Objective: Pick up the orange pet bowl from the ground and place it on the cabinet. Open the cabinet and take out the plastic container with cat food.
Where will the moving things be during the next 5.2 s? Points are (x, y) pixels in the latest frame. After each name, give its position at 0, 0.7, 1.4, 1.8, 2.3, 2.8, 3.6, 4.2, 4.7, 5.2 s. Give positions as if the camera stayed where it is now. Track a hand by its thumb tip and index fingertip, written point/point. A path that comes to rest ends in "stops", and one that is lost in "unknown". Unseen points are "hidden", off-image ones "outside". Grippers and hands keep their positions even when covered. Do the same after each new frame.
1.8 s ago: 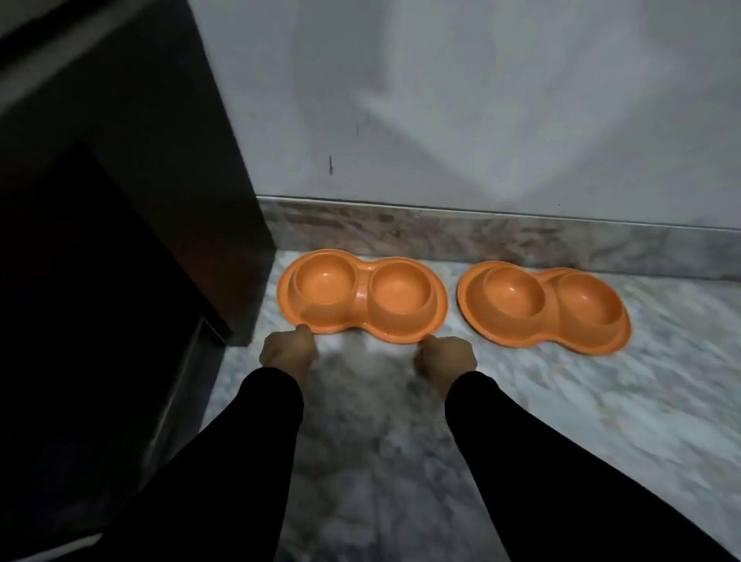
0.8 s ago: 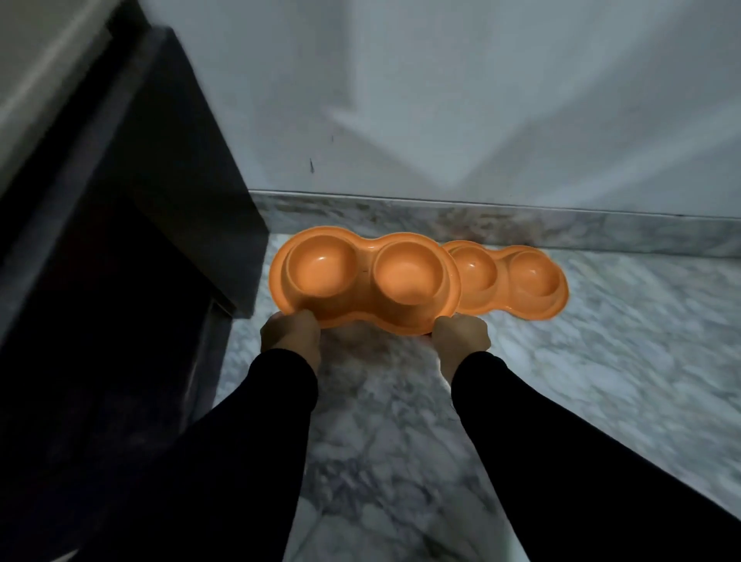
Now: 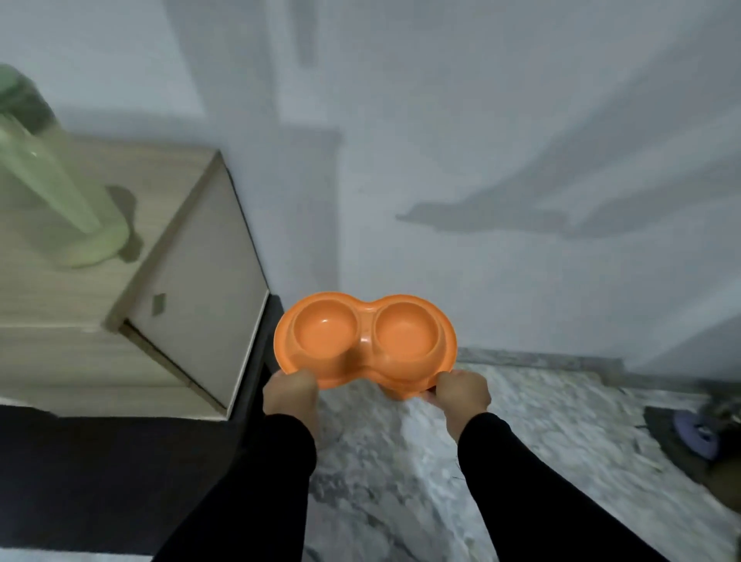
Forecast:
orange double pet bowl: (366, 341) (139, 399) outside outside outside outside outside stops
left hand: (310, 383)/(309, 394) outside outside outside outside outside outside outside outside outside
right hand: (439, 385)/(435, 383) (332, 541)/(302, 537) outside outside outside outside outside outside outside outside

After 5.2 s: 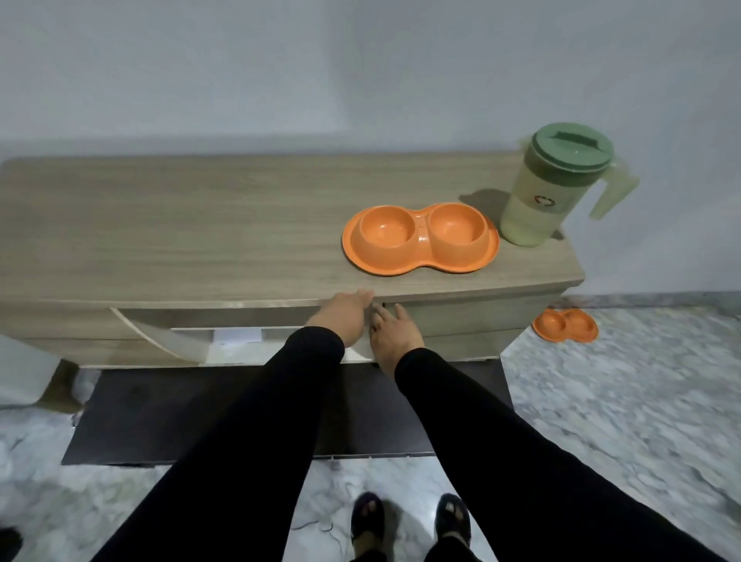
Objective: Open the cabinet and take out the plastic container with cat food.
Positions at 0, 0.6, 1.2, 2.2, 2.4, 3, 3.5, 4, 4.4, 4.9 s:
wooden cabinet door: (454, 329) (465, 328) (466, 339) (533, 385) (555, 386) (588, 390) (590, 383) stops
left hand: (343, 315)/(371, 286) (346, 322)/(368, 281) (346, 323)/(368, 282) (397, 329)/(401, 287) (396, 329)/(400, 286) (416, 338)/(409, 295) (437, 325)/(410, 303) (435, 313)/(407, 304) (426, 301)/(407, 300) (420, 292)/(412, 285)
right hand: (378, 346)/(370, 322) (375, 350)/(377, 320) (373, 371)/(379, 342) (570, 410)/(568, 383) (594, 416)/(606, 377) (577, 404)/(602, 364) (502, 338)/(523, 322) (474, 319)/(498, 301) (464, 309)/(484, 297) (473, 297)/(471, 295)

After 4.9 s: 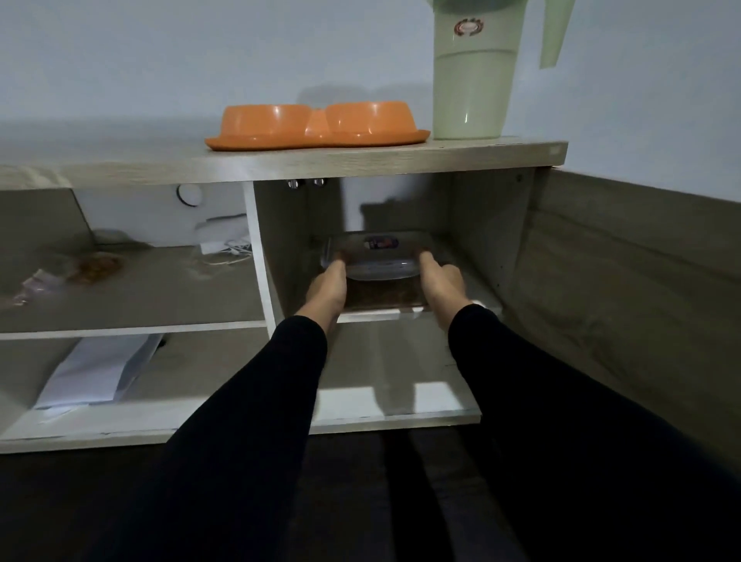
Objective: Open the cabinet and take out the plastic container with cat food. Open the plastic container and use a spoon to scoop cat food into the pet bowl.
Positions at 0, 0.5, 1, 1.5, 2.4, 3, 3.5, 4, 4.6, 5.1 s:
clear plastic cat food container: (380, 276) (386, 290) (401, 178) outside (292, 10) (312, 87) (319, 107) (321, 117) (318, 100) (323, 112)
clear container lid with blue label: (380, 251) (385, 262) (398, 120) outside outside (310, 69) (317, 91) (320, 104) (318, 87) (322, 100)
left hand: (343, 253)/(343, 275) (345, 258)/(340, 290) (307, 175)/(321, 197) outside (238, 3)/(255, 56) (273, 86)/(281, 103) (266, 89)/(267, 131) (274, 102)/(273, 137) (296, 80)/(292, 101) (313, 110)/(308, 112)
right hand: (424, 255)/(427, 272) (431, 275)/(445, 292) (486, 142)/(477, 203) outside outside (347, 74)/(346, 92) (362, 70)/(362, 109) (360, 72)/(365, 119) (329, 65)/(344, 124) (328, 81)/(331, 113)

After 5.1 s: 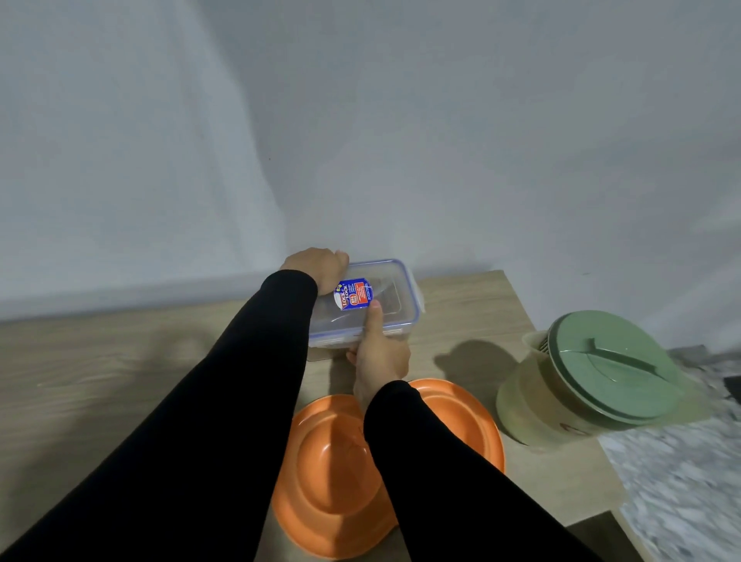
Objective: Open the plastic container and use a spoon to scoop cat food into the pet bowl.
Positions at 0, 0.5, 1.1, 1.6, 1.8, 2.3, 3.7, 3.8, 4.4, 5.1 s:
clear plastic cat food container: (360, 315) (359, 319) (359, 319) (359, 319) (359, 319) (359, 319) (341, 293) (326, 295) (252, 421) (225, 550)
clear container lid with blue label: (358, 299) (355, 298) (253, 326) (187, 432) (195, 435) (202, 433) (185, 445) stops
metal spoon: hidden hidden (368, 290) (368, 290) (368, 290) (368, 290) (344, 292) (332, 291) (267, 356) (257, 401)
left hand: (338, 277)/(327, 264) (333, 272)/(321, 257) (179, 319)/(186, 312) (131, 438)/(133, 442) (137, 439)/(140, 434) (159, 425)/(157, 428) (279, 286)/(296, 304) (265, 293)/(289, 308) (137, 475)/(221, 424) outside/(217, 534)
right hand: (371, 301)/(370, 318) (374, 298)/(383, 323) (297, 315)/(335, 313) (219, 433)/(233, 414) (214, 442)/(227, 424) (231, 411)/(249, 406) (330, 326)/(333, 322) (328, 332)/(331, 323) (330, 351)/(342, 319) (243, 467)/(261, 412)

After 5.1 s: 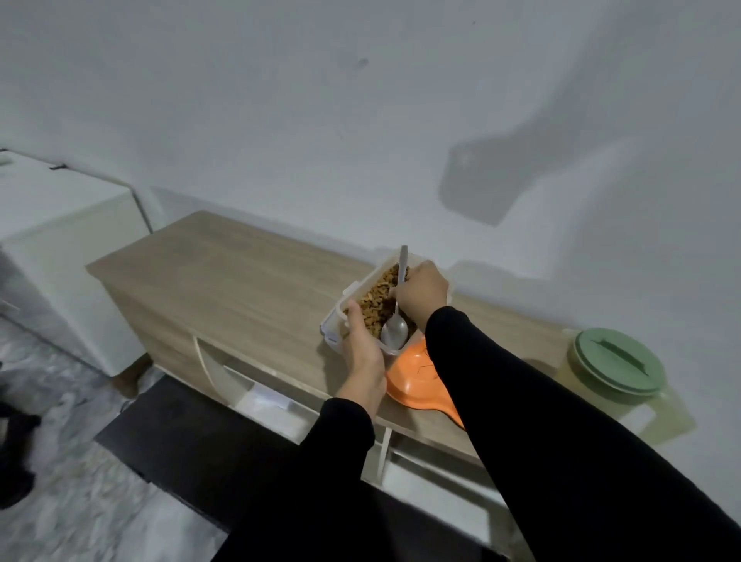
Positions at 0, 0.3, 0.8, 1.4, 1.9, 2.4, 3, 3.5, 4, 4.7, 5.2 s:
clear plastic cat food container: (384, 304) (386, 310) (381, 306) (384, 309) (379, 314) (368, 318) (363, 324) (367, 324) (367, 324) (372, 325) (373, 322)
metal spoon: (398, 299) (414, 264) (404, 282) (423, 292) (437, 294) (466, 305) (445, 315) (420, 280) (408, 289) (419, 311) (422, 314)
left hand: (353, 300)/(376, 311) (350, 301)/(368, 319) (347, 296)/(368, 314) (350, 306)/(362, 322) (342, 312)/(352, 332) (334, 323)/(348, 346) (332, 331)/(338, 356) (336, 329)/(340, 353) (333, 325)/(348, 338) (336, 321)/(343, 341) (331, 315)/(341, 337)
right hand: (400, 287)/(412, 276) (418, 253)/(415, 256) (399, 282)/(397, 281) (424, 293)/(423, 295) (445, 294)/(440, 293) (472, 304)/(475, 300) (449, 310)/(445, 310) (419, 274)/(419, 279) (407, 283)/(406, 289) (419, 310)/(418, 313) (422, 314)/(425, 316)

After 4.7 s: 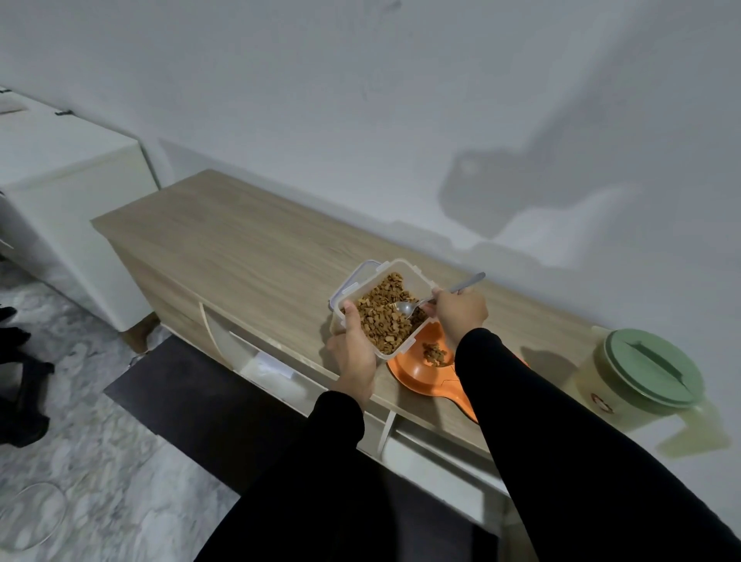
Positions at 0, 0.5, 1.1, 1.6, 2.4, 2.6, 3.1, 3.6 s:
clear plastic cat food container: (387, 308) (386, 305) (370, 305) (368, 305) (383, 307) (383, 307) (379, 306) (367, 306)
metal spoon: (438, 297) (439, 300) (482, 307) (484, 269) (417, 299) (423, 300) (436, 297) (481, 301)
left hand: (348, 300)/(354, 321) (343, 294)/(351, 317) (336, 305)/(342, 331) (333, 307)/(339, 333) (342, 291)/(342, 316) (343, 291)/(340, 319) (337, 306)/(342, 326) (329, 306)/(333, 319)
right hand: (436, 294)/(435, 298) (439, 299)/(443, 301) (486, 301)/(483, 307) (491, 260)/(487, 265) (412, 297)/(414, 299) (421, 301)/(420, 298) (438, 295)/(437, 295) (486, 298)/(486, 300)

